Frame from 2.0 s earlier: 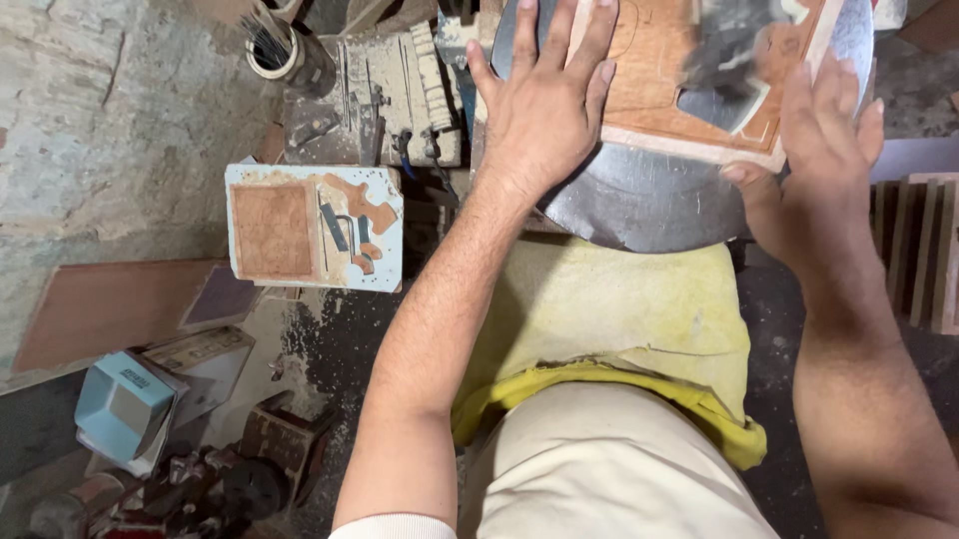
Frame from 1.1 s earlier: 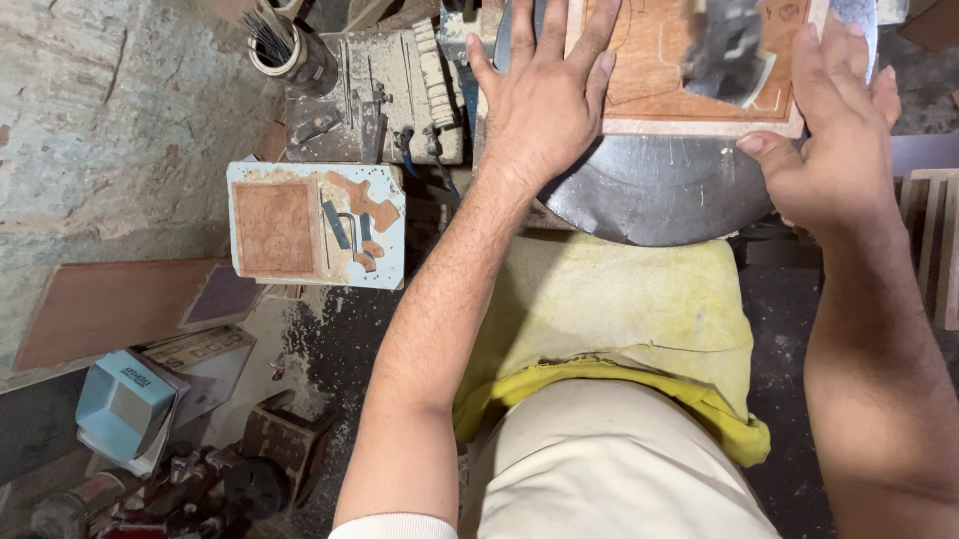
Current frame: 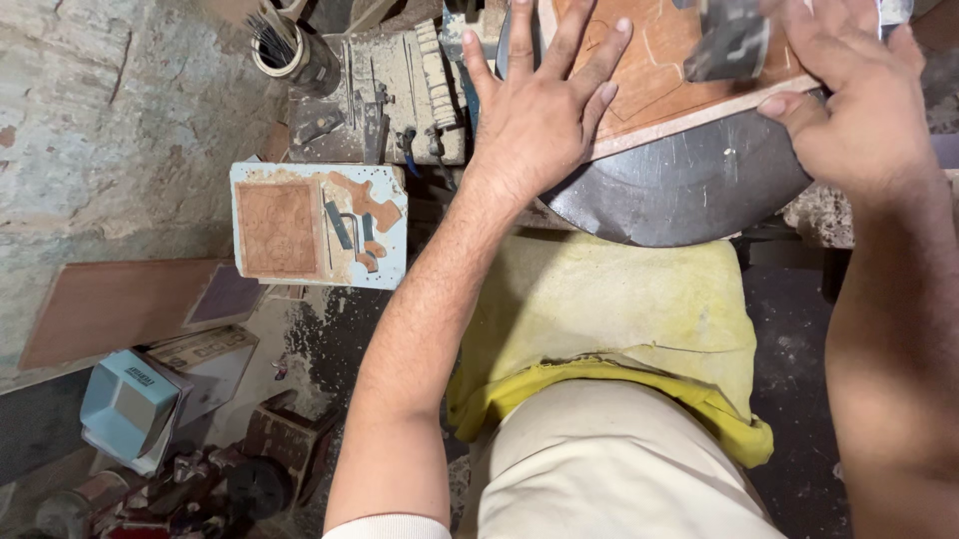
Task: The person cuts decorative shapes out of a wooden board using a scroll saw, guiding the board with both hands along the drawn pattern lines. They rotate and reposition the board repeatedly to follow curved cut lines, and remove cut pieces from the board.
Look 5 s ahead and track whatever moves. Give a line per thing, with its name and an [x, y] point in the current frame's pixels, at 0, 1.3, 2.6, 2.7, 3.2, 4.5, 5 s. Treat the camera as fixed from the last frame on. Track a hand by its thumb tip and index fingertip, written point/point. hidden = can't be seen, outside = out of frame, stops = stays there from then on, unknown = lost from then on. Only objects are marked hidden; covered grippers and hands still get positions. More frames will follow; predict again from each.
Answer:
wooden board with pattern lines and cut-out holes: [659, 33] [613, 45] [603, 50] [608, 51] [603, 41] [611, 26] [612, 23]
left hand: [608, 89]/[624, 29] [634, 159]/[641, 83] [648, 206]/[642, 83] [648, 205]/[641, 81] [645, 193]/[639, 69] [650, 167]/[645, 41] [652, 156]/[649, 29]
right hand: [777, 105]/[797, 41] [773, 34]/[762, 16] [767, 62]/[751, 41] [767, 60]/[754, 38] [762, 46]/[749, 37] [774, 36]/[754, 15] [781, 32]/[757, 16]

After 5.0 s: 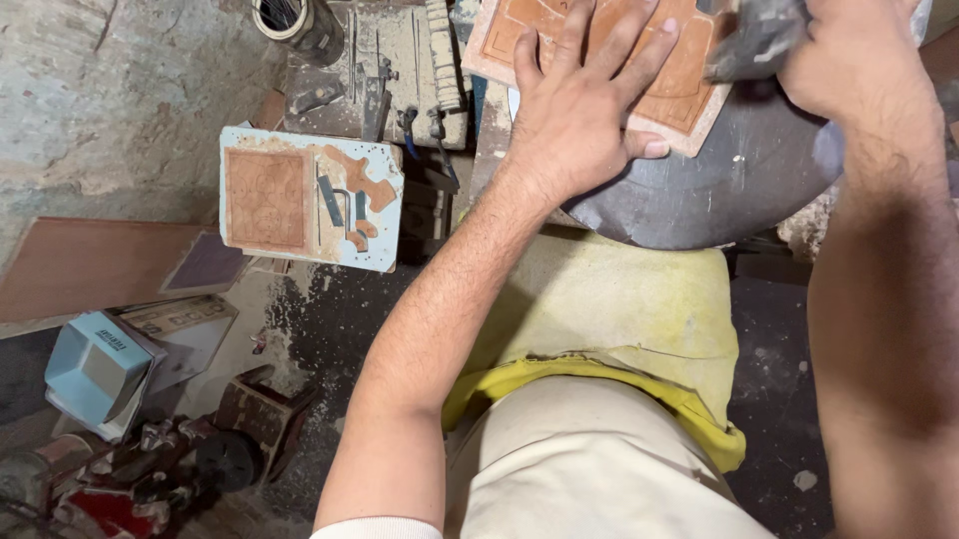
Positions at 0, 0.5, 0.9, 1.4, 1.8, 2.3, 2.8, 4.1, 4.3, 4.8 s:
wooden board with pattern lines and cut-out holes: [632, 15] [638, 11] [640, 4] outside [591, 12] [594, 86] [594, 107] [598, 98] stops
left hand: [660, 155]/[671, 24] [662, 149]/[676, 18] [665, 140]/[678, 10] [673, 139]/[670, 9] [670, 155]/[642, 28] [664, 233]/[622, 79] [678, 188]/[629, 83] [700, 168]/[631, 72] [700, 165]/[631, 68] [711, 152]/[634, 59]
right hand: [798, 41]/[776, 23] [808, 42]/[783, 29] [797, 38]/[773, 27] [717, 120]/[740, 60] [731, 107]/[727, 65] [744, 78]/[742, 51] [756, 69]/[757, 18] [758, 51]/[757, 16] [763, 55]/[770, 7] [763, 53]/[759, 27]

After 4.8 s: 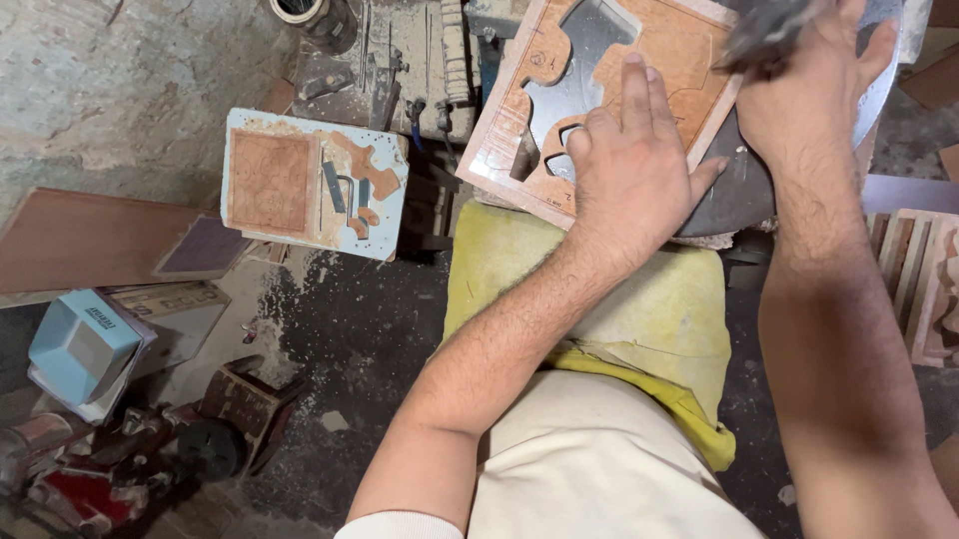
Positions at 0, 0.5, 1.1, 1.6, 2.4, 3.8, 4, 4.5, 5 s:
wooden board with pattern lines and cut-out holes: [610, 105] [614, 106] [611, 104] [610, 101] [619, 133] [716, 174] [717, 169] [719, 161] [707, 154]
left hand: [716, 167]/[644, 72] [730, 161]/[648, 72] [746, 153]/[647, 60] [674, 98]/[651, 37] [649, 82]/[667, 21] [682, 189]/[636, 108] [678, 186]/[635, 103] [677, 174]/[642, 85] [663, 168]/[644, 71]
right hand: [769, 74]/[766, 48] [776, 61]/[771, 43] [780, 56]/[777, 14] [762, 44]/[764, 11] [744, 76]/[739, 55] [719, 52]/[740, 33] [737, 70]/[741, 39] [742, 46]/[753, 28] [745, 61]/[751, 39]

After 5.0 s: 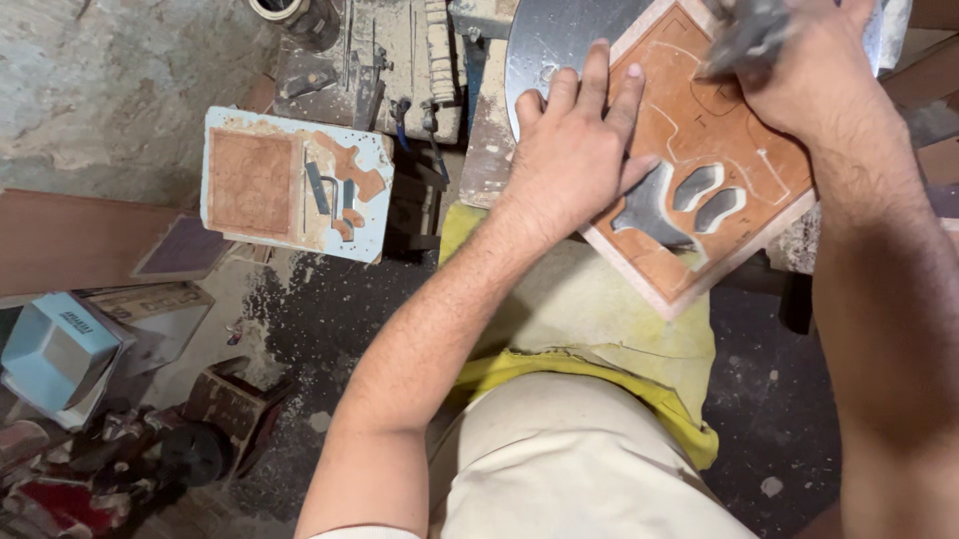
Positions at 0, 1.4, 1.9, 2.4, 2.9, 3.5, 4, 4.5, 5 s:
wooden board with pattern lines and cut-out holes: [692, 150] [628, 117] [632, 111] [632, 105] [637, 96] [636, 78] [632, 70] [633, 63] [640, 51]
left hand: [650, 164]/[630, 66] [603, 79]/[652, 6] [614, 80]/[667, 7] [616, 85]/[643, 25] [619, 66]/[660, 8] [630, 92]/[625, 36] [655, 160]/[644, 112] [646, 145]/[642, 99] [630, 120]/[636, 81]
right hand: [730, 57]/[735, 35] [740, 68]/[726, 55] [761, 62]/[736, 58] [762, 67]/[728, 60] [758, 54]/[754, 41] [784, 60]/[751, 49] [777, 52]/[761, 49] [784, 57]/[761, 50] [785, 81]/[776, 59]

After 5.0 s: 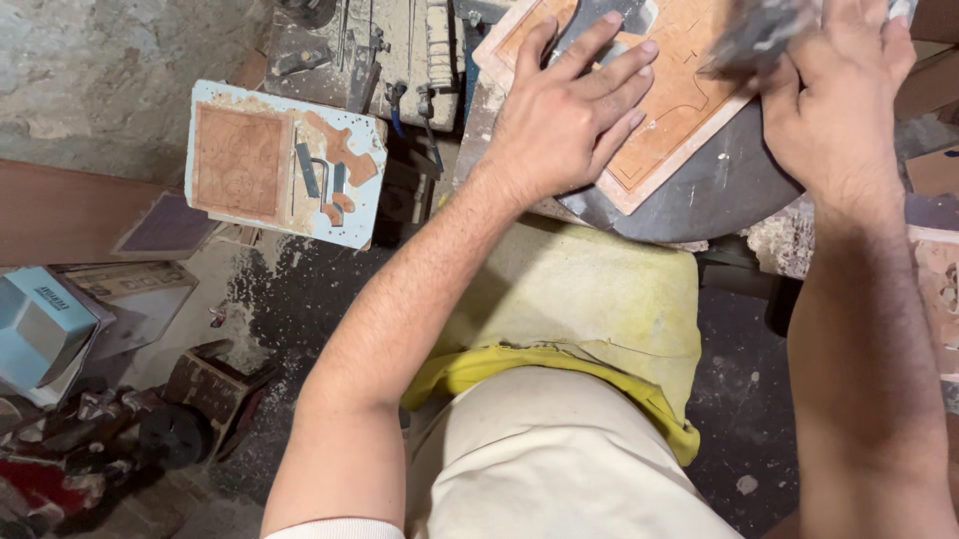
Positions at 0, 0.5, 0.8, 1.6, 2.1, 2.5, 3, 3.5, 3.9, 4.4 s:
wooden board with pattern lines and cut-out holes: [647, 45] [667, 35] [685, 42] [696, 30] [706, 34] [720, 34] [723, 40] [717, 40] [705, 41] [663, 32]
left hand: [634, 115]/[641, 75] [632, 98]/[648, 59] [626, 92]/[647, 57] [654, 91]/[664, 29] [660, 74]/[672, 22] [666, 67]/[682, 15] [665, 70]/[698, 12] [667, 67]/[712, 19] [660, 77]/[706, 28] [646, 94]/[683, 43]
right hand: [789, 83]/[782, 60] [745, 115]/[799, 41] [730, 130]/[805, 58] [723, 145]/[808, 82] [721, 151]/[811, 92] [718, 153]/[815, 97] [717, 154]/[812, 104] [717, 142]/[812, 93] [718, 138]/[805, 83] [733, 126]/[774, 80]

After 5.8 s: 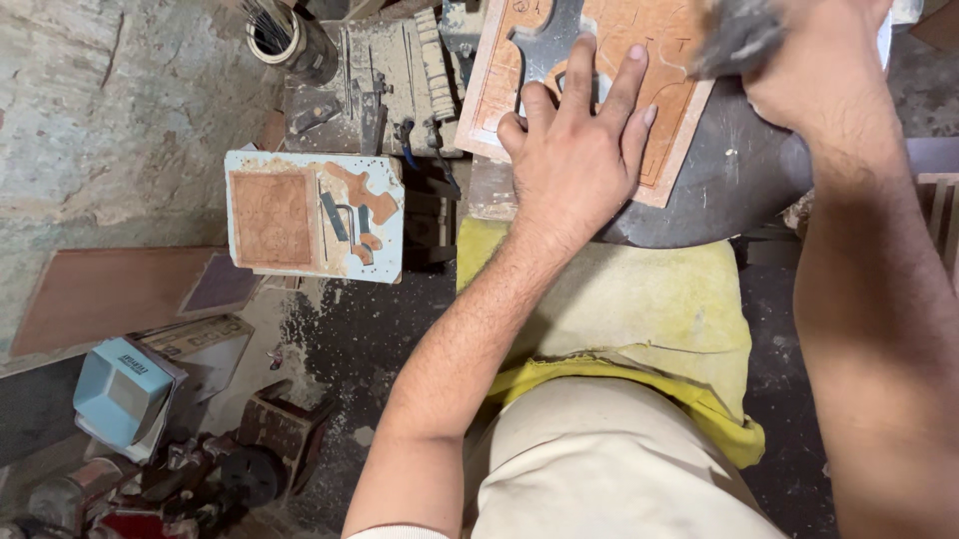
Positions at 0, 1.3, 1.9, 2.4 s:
wooden board with pattern lines and cut-out holes: [599, 52] [610, 41] [611, 115] [640, 156]
left hand: [642, 116]/[636, 55] [669, 3]/outside [605, 77]/[588, 3] [627, 172]/[606, 89]
right hand: [770, 51]/[760, 39] [720, 72]/[728, 37] [717, 73]/[715, 43] [705, 66]/[693, 15]

